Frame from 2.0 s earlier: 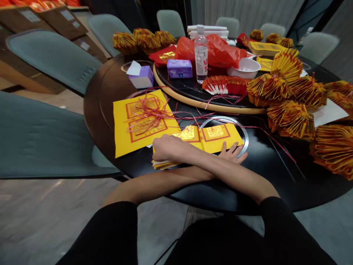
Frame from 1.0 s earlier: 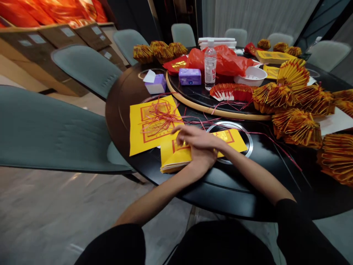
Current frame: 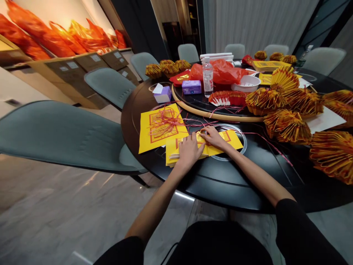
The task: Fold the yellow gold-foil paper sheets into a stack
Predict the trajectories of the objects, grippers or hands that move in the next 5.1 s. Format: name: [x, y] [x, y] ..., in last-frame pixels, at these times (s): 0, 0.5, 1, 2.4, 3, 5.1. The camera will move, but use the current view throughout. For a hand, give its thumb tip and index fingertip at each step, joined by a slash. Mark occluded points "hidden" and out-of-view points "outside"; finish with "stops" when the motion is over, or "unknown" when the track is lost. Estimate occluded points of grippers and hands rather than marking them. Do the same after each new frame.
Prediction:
left hand: [202, 142]/[194, 134] [189, 148]/[189, 146] [189, 151]/[191, 143] [190, 162]/[189, 144] [191, 161]/[187, 142] [183, 154]/[185, 152]
right hand: [200, 134]/[199, 133] [193, 135]/[191, 135] [196, 134]/[191, 133] [193, 135]/[192, 136] [189, 144]/[189, 142] [189, 148]/[191, 145]

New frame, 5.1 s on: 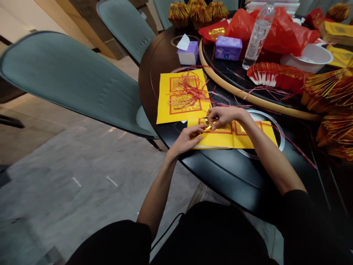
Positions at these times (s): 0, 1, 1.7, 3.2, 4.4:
folded yellow gold-foil paper bundle: [229, 135] [229, 133] [226, 132] [223, 129] [221, 129]
right hand: [212, 131]/[214, 127] [200, 120]/[200, 107] [203, 113]/[204, 101] [242, 124]/[244, 111] [216, 145]/[212, 131]

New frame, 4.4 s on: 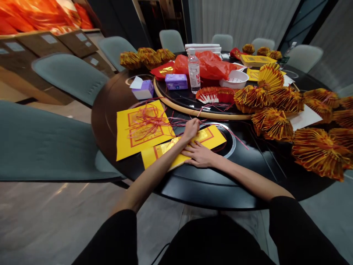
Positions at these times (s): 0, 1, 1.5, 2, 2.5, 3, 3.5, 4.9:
folded yellow gold-foil paper bundle: [185, 147] [188, 147] [186, 147] [196, 147] stops
left hand: [200, 118]/[201, 123] [200, 130]/[198, 128] [202, 129]/[203, 131] [219, 132]/[221, 133] [217, 127]/[217, 132] [216, 128]/[214, 134] [217, 128]/[215, 134] [215, 128]/[212, 134]
right hand: [184, 162]/[179, 151] [213, 127]/[210, 124] [212, 126]/[213, 127] [228, 130]/[226, 132] [226, 133]/[220, 129] [227, 147]/[217, 136] [230, 140]/[220, 132] [225, 154]/[214, 152]

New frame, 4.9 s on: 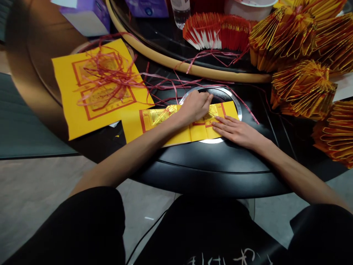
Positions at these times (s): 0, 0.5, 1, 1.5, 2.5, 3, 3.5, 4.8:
folded yellow gold-foil paper bundle: [186, 125] [187, 125] [187, 125] [188, 124] [187, 123] [183, 125] [183, 124] [175, 132]
left hand: [211, 96]/[207, 104] [213, 105]/[208, 105] [212, 110]/[212, 108] stops
right hand: [224, 134]/[209, 130] [223, 134]/[208, 131] [223, 135]/[208, 131] [228, 146]/[218, 131] [237, 142]/[233, 131] [215, 116]/[215, 115] [231, 125]/[230, 126] [137, 135]/[137, 142]

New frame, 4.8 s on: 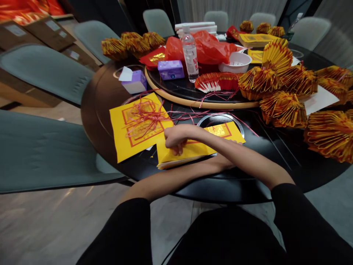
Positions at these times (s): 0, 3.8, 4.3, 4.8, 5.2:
right hand: [174, 149]/[175, 155] [187, 127]/[177, 118] [222, 127]/[220, 123] [226, 125]/[227, 127] [225, 124]/[227, 126]

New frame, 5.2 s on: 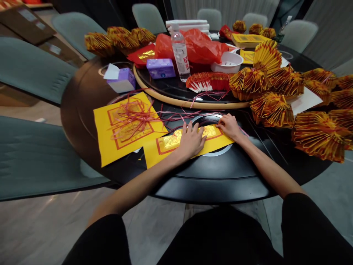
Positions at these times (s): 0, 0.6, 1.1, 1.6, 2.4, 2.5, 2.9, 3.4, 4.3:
left hand: [205, 136]/[203, 129] [207, 139]/[205, 128] [208, 143]/[209, 133] [211, 143]/[209, 133] stops
right hand: [216, 125]/[218, 127] [221, 125]/[223, 125] [220, 139]/[210, 137] [221, 145]/[210, 144] [221, 147]/[209, 144] [220, 151]/[210, 144] [236, 156]/[227, 143] [232, 149]/[226, 137] [239, 146]/[235, 142]

